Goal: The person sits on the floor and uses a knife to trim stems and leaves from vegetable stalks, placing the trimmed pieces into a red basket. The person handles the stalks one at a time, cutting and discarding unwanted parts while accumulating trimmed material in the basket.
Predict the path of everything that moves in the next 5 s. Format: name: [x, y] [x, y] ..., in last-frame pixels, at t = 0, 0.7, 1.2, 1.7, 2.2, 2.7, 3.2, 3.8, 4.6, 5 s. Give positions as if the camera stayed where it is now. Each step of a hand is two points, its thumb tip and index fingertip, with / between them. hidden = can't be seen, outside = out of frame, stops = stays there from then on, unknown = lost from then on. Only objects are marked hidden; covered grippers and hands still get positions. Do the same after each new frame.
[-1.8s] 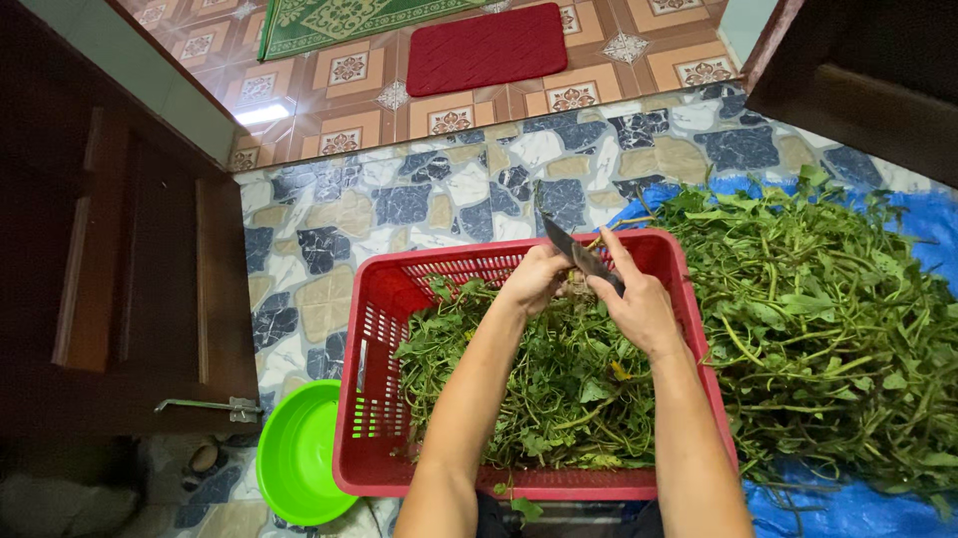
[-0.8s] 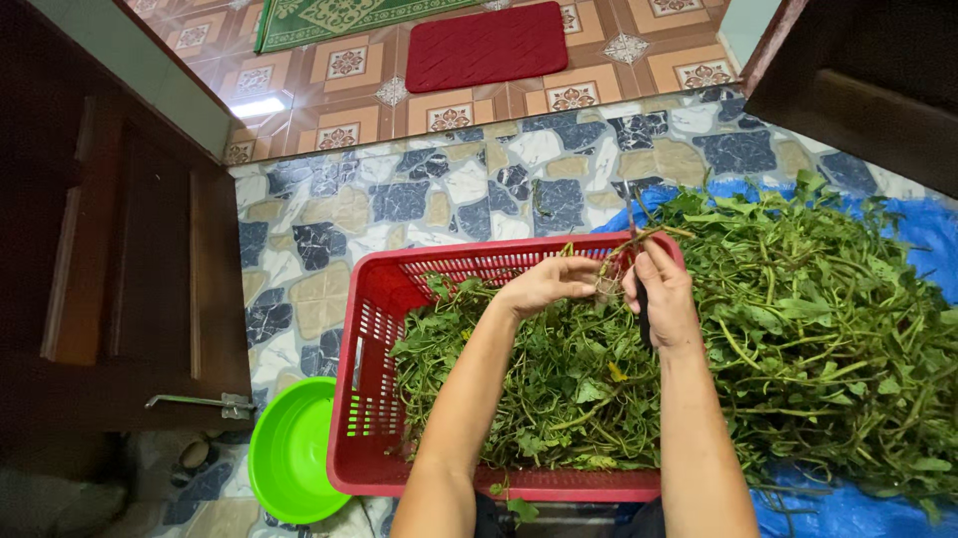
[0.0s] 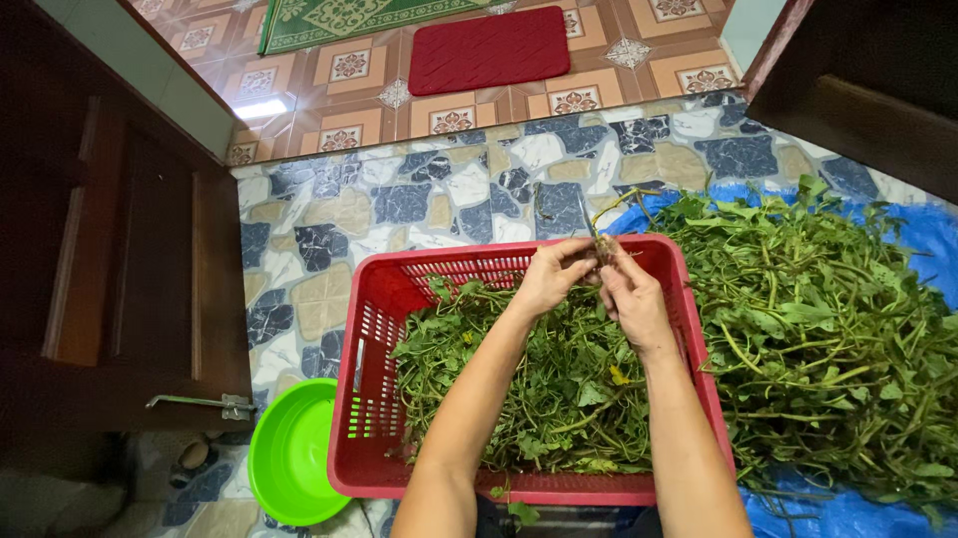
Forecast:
black-handled knife: [600, 253] [631, 282] [586, 243] [600, 242] [613, 241] [587, 264] [654, 264] [655, 248] [673, 231] [664, 232]
thin yellowish-green vine stalk: [597, 233] [582, 234] [591, 238] [600, 235] [606, 238] [610, 265] [606, 248] [605, 242] [637, 269] [612, 253]
left hand: [592, 262]/[598, 243] [581, 251]/[585, 232] [592, 246]/[599, 235] [592, 267]/[588, 229] [602, 275]/[601, 234] [582, 283]/[606, 264] [581, 273]/[589, 262] [569, 247]/[576, 256] [614, 290]/[622, 296] [597, 276]/[596, 269]
right hand: [604, 273]/[607, 240] [636, 261]/[621, 264] [599, 271]/[603, 241] [636, 266]/[638, 245] [622, 265]/[629, 233] [608, 288]/[610, 254] [653, 252]/[643, 233] [654, 255]/[651, 243] [675, 256]/[693, 256] [712, 258]/[766, 228]

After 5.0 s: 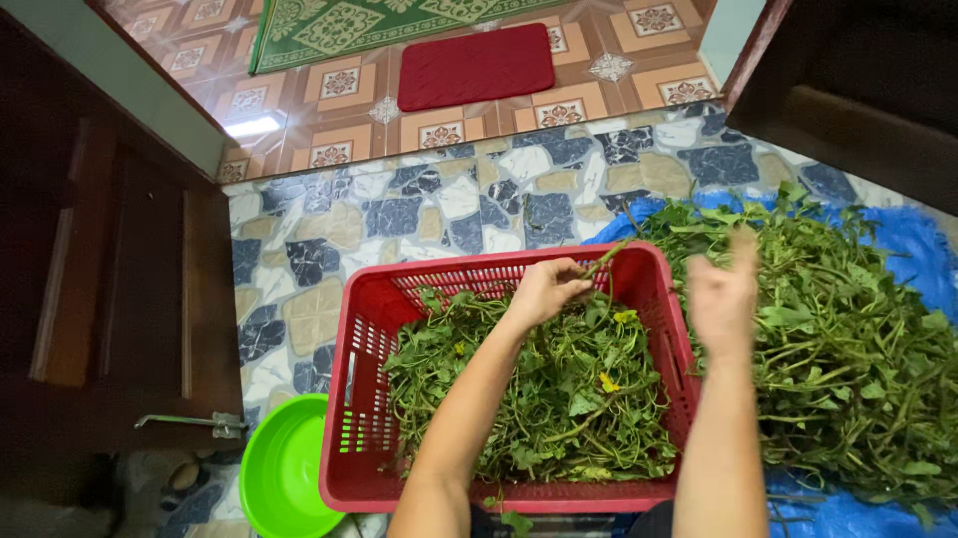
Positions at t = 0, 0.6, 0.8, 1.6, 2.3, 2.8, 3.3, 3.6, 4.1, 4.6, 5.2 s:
black-handled knife: [651, 240] [638, 242] [572, 267] [580, 278] [616, 255] [571, 272] [592, 259] [606, 276] [626, 300] [676, 280] [582, 273]
thin yellowish-green vine stalk: [602, 262] [593, 255] [582, 255] [592, 267] hidden hidden hidden hidden hidden hidden hidden
long leafy green vine stalk: hidden hidden hidden hidden [599, 290] [591, 252] [590, 281] [601, 308] [597, 272] [574, 263] [581, 295]
left hand: [588, 284]/[586, 277] [579, 266]/[589, 272] [570, 261]/[583, 272] [577, 278]/[584, 287] [578, 316]/[591, 312] [565, 276]/[559, 273] [575, 277]/[580, 288] [590, 306]/[597, 314] [591, 275]/[601, 275] [571, 280]/[576, 280] [581, 286]/[590, 293]
right hand: [699, 264]/[749, 234] [639, 268]/[642, 234] [590, 294]/[601, 241] [594, 300]/[608, 241] [628, 278]/[632, 265] [583, 291]/[592, 244] [614, 286]/[619, 274] [708, 259]/[723, 253] [622, 270]/[609, 261] [677, 256]/[661, 268] [597, 295]/[609, 247]

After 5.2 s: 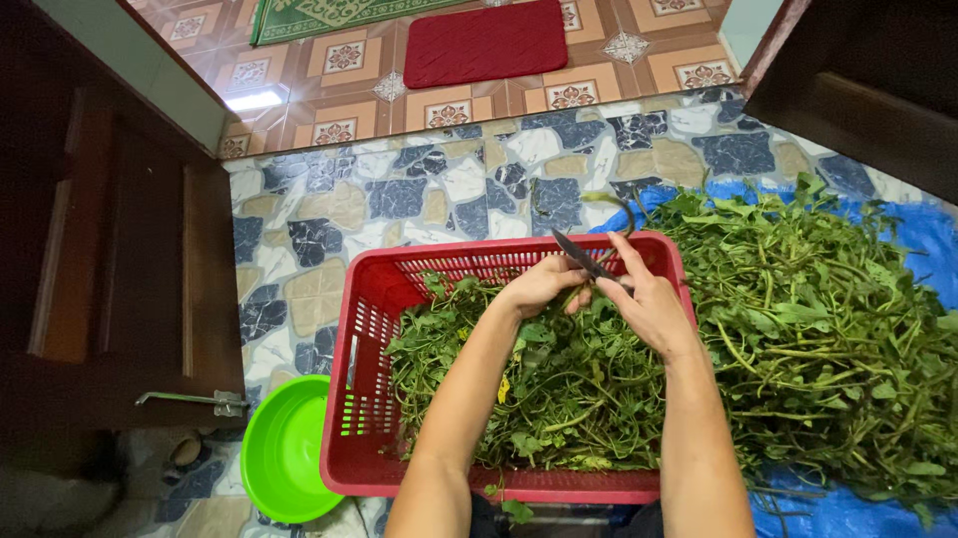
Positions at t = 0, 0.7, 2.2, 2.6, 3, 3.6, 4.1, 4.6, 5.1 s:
black-handled knife: [588, 262] [728, 237] [690, 259] [697, 262] [659, 271] [698, 270] [610, 260] [613, 243] [597, 249]
left hand: [587, 274]/[595, 282] [588, 299]/[598, 307] [625, 315]/[627, 289] [598, 286]/[605, 295] [594, 282]/[601, 288] [579, 343]/[577, 335] [585, 283]/[589, 280] [585, 271]/[591, 265] [584, 263]/[588, 256]
right hand: [603, 285]/[618, 236] [715, 250]/[739, 248] [717, 249]/[674, 246] [724, 248]/[685, 241] [670, 253]/[652, 263] [721, 254]/[692, 252] [617, 279]/[636, 237] [623, 270]/[655, 226] [615, 273]/[608, 252]

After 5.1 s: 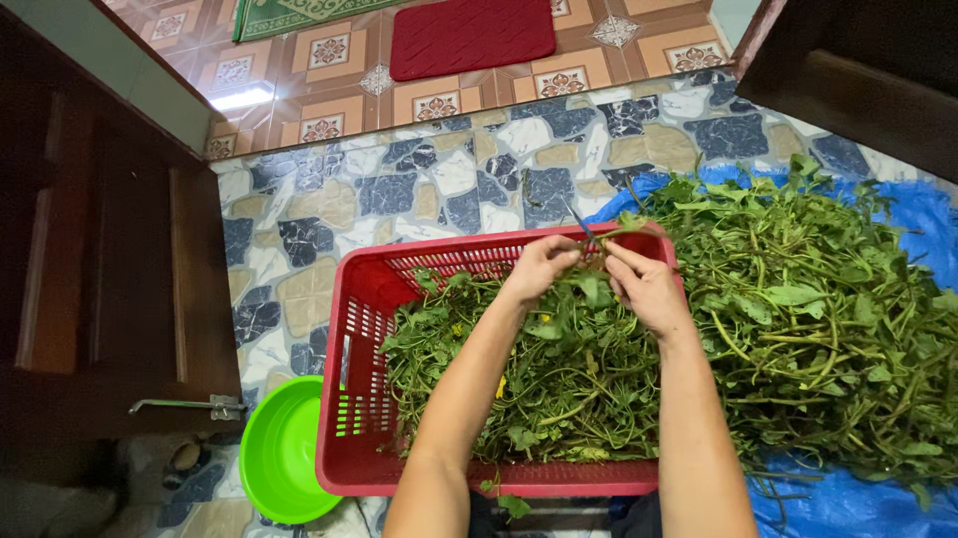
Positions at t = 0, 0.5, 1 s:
leafy green vine stalk: [594, 257] [576, 275] [568, 280]
right hand: [610, 262]/[602, 241] [600, 277]/[612, 229] [677, 248]/[700, 221]

